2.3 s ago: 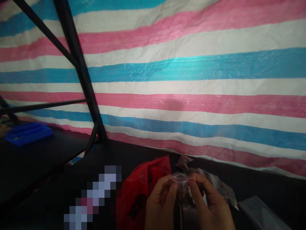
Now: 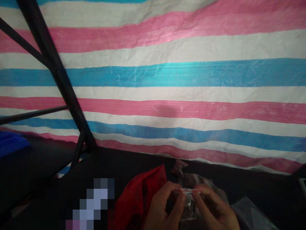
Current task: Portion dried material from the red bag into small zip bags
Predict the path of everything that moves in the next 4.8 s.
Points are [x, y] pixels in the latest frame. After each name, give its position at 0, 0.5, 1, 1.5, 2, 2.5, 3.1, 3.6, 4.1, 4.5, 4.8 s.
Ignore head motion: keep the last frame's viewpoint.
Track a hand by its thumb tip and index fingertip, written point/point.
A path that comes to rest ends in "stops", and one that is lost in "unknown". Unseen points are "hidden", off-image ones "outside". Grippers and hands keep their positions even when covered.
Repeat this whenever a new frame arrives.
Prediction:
small filled clear zip bag: [188, 204] [184, 203] [185, 201] [181, 209] [186, 219] [193, 228] [203, 187] [214, 181] stops
left hand: [182, 193]/[184, 196] [178, 190]/[180, 199] [180, 190]/[181, 193] [177, 194]/[178, 201] [182, 203]/[184, 207] [185, 213]/[186, 221] [187, 177]/[189, 167] [191, 180]/[200, 174] outside/[224, 227] outside/[218, 211] outside/[215, 212]
right hand: [193, 194]/[189, 196] [189, 195]/[188, 198] [190, 191]/[187, 198] [185, 196]/[182, 202] [187, 204]/[186, 210] [185, 210]/[183, 219] [214, 191]/[208, 183] [228, 190]/[222, 179] outside outside outside

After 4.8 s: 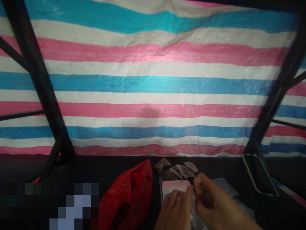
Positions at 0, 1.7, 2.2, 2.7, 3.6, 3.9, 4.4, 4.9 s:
small clear zip bag: [197, 213] [145, 210] [140, 209] [136, 206] [105, 205] [102, 222] [123, 201] [113, 197]
red plastic bag of dried material: [127, 197] [127, 197] [127, 197] [127, 197] [127, 197] [113, 206] [113, 203] [101, 209]
right hand: [188, 201]/[194, 199] outside outside/[142, 226] [152, 220]/[139, 219] [140, 201]/[136, 203] [139, 200]/[127, 199] [150, 202]/[136, 201] [137, 201]/[130, 194]

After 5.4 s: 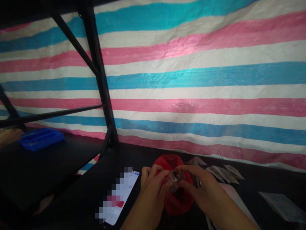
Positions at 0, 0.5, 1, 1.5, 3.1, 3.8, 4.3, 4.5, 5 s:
small clear zip bag: [170, 183] [172, 177] [171, 181] [176, 178] hidden [161, 191] [158, 180] stops
red plastic bag of dried material: [175, 185] [175, 185] [175, 185] [175, 185] [167, 186] [172, 188] [172, 183] stops
small clear plastic scoop cup: [178, 177] [180, 175] [182, 175] [184, 174] hidden hidden [183, 183] [189, 185] [199, 183]
left hand: [169, 179]/[174, 181] [168, 173]/[174, 163] [167, 170]/[173, 165] [181, 182]/[182, 171] unknown
right hand: [181, 179]/[175, 168] [178, 181]/[172, 169] [180, 182]/[174, 170] [188, 178]/[175, 169] [192, 190]/[174, 175] [191, 186]/[178, 173] [196, 191]/[177, 177] [203, 193]/[183, 181] [210, 190]/[190, 180]

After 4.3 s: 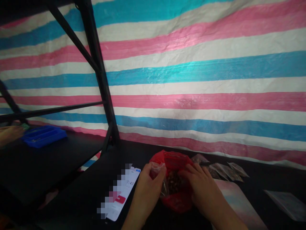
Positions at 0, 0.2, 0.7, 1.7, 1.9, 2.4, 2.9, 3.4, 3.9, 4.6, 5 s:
small clear zip bag: [160, 177] [158, 176] [159, 176] [179, 193] [176, 194] [169, 194] [172, 205] [166, 186] [180, 189] [160, 183] [152, 181]
small clear plastic scoop cup: [185, 180] [191, 182] [201, 180] [193, 189] [195, 195] [190, 204] [187, 198] [183, 192] [184, 182] [175, 170] [185, 176]
left hand: [165, 163]/[164, 170] [164, 164]/[162, 171] [164, 169]/[163, 175] [184, 183]/[183, 191] [182, 180]/[180, 187] [176, 189]/[176, 200] [179, 190]/[179, 201] [174, 174]/[171, 178] [189, 191]/[187, 170] [165, 179]/[162, 178] [156, 180]/[154, 179]
right hand: [198, 188]/[179, 174] [205, 191]/[185, 178] [213, 187]/[193, 177] [205, 196]/[188, 190] [208, 202]/[187, 194] [205, 217]/[182, 200] unknown

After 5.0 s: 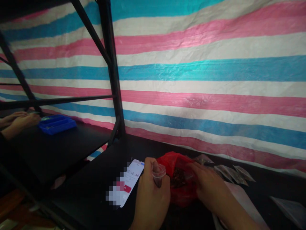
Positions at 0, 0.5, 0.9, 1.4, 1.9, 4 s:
small clear zip bag: [159, 174] [163, 178] [163, 176] [172, 176] [170, 179] [151, 177]
small clear plastic scoop cup: [189, 174] [180, 183] [178, 176] [179, 171] [173, 173] [178, 183]
left hand: [162, 174]/[161, 172] [168, 174]/[166, 174] [170, 172]/[167, 173] [172, 179]/[173, 168] [174, 174]/[171, 167] [160, 177]/[153, 169]
right hand: [199, 183]/[181, 168] [189, 188]/[173, 179] [184, 183]/[173, 173] [185, 176]/[174, 169] [186, 179]/[163, 171] [185, 191]/[172, 182]

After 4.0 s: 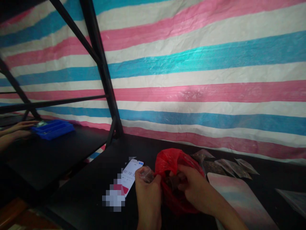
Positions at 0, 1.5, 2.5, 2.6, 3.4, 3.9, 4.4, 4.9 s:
small clear zip bag: [147, 176] [166, 181] [152, 182] [158, 189] [155, 181] [155, 178] [169, 182] [165, 180]
red plastic bag of dried material: [178, 178] [174, 180] [174, 180] [174, 180] [184, 185] stops
small clear plastic scoop cup: [176, 181] [167, 176] [179, 187] [182, 195] [178, 189] [179, 182] [175, 173] [176, 171]
left hand: [157, 176]/[149, 168] [167, 176]/[167, 167] [157, 177]/[151, 178] [159, 188]/[156, 186] [163, 180]/[159, 173] [165, 170]/[158, 169] [171, 173]/[172, 169] [169, 170]/[169, 171]
right hand: [183, 188]/[170, 180] [175, 182]/[153, 177] [185, 189]/[174, 184] [191, 198]/[177, 190] [193, 194]/[174, 179] [186, 189]/[173, 178] [181, 178]/[167, 168] [183, 178]/[173, 167]

